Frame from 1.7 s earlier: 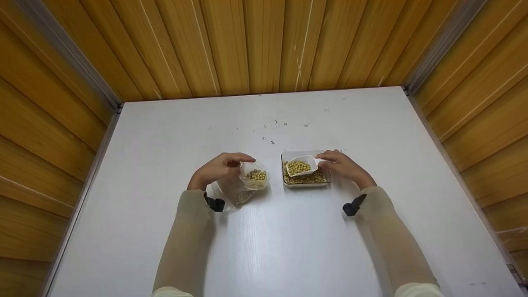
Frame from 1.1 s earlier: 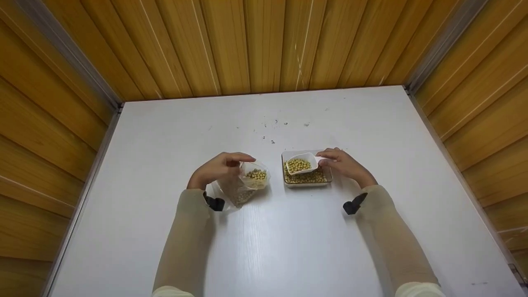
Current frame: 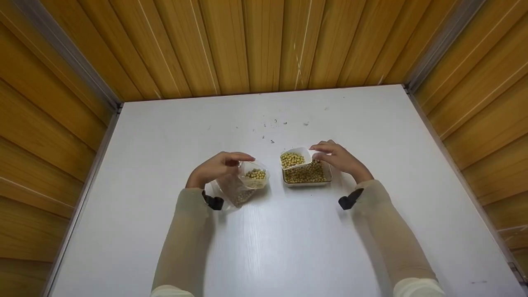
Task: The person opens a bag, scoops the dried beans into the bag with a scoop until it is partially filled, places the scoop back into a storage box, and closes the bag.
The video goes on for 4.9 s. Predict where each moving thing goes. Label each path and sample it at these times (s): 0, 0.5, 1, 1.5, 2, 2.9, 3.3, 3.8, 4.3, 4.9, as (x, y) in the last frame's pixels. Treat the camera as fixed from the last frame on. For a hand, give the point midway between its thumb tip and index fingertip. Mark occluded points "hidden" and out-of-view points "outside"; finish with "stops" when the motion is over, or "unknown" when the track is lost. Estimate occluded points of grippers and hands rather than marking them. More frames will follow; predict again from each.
white plastic scoop: (298, 158) (291, 158) (285, 158) (279, 160) (275, 162) (273, 163) (273, 163) (272, 163) stops
right hand: (317, 155) (309, 154) (302, 155) (297, 156) (292, 158) (289, 159) (289, 160) (288, 160) (287, 161) (284, 163)

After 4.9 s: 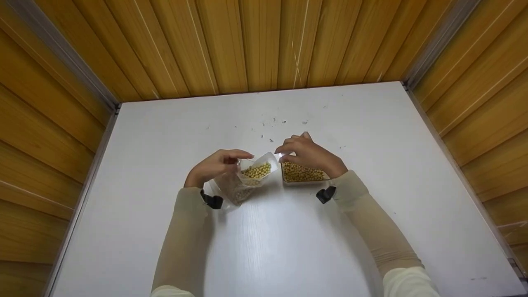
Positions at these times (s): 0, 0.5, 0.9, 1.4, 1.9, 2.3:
white plastic scoop: (266, 163) (266, 163) (266, 162) (269, 160) (273, 157) (279, 156)
right hand: (282, 161) (282, 161) (282, 160) (285, 158) (290, 156) (297, 154)

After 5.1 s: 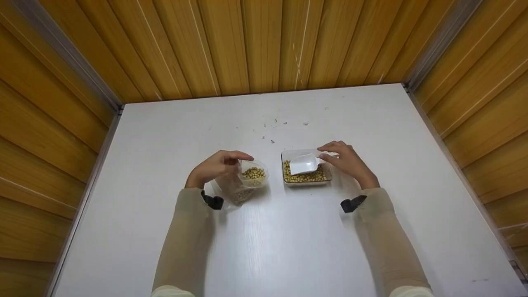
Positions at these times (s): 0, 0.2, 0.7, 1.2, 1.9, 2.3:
right hand: (323, 156) (319, 154) (294, 164) (272, 176) (267, 179) (267, 177)

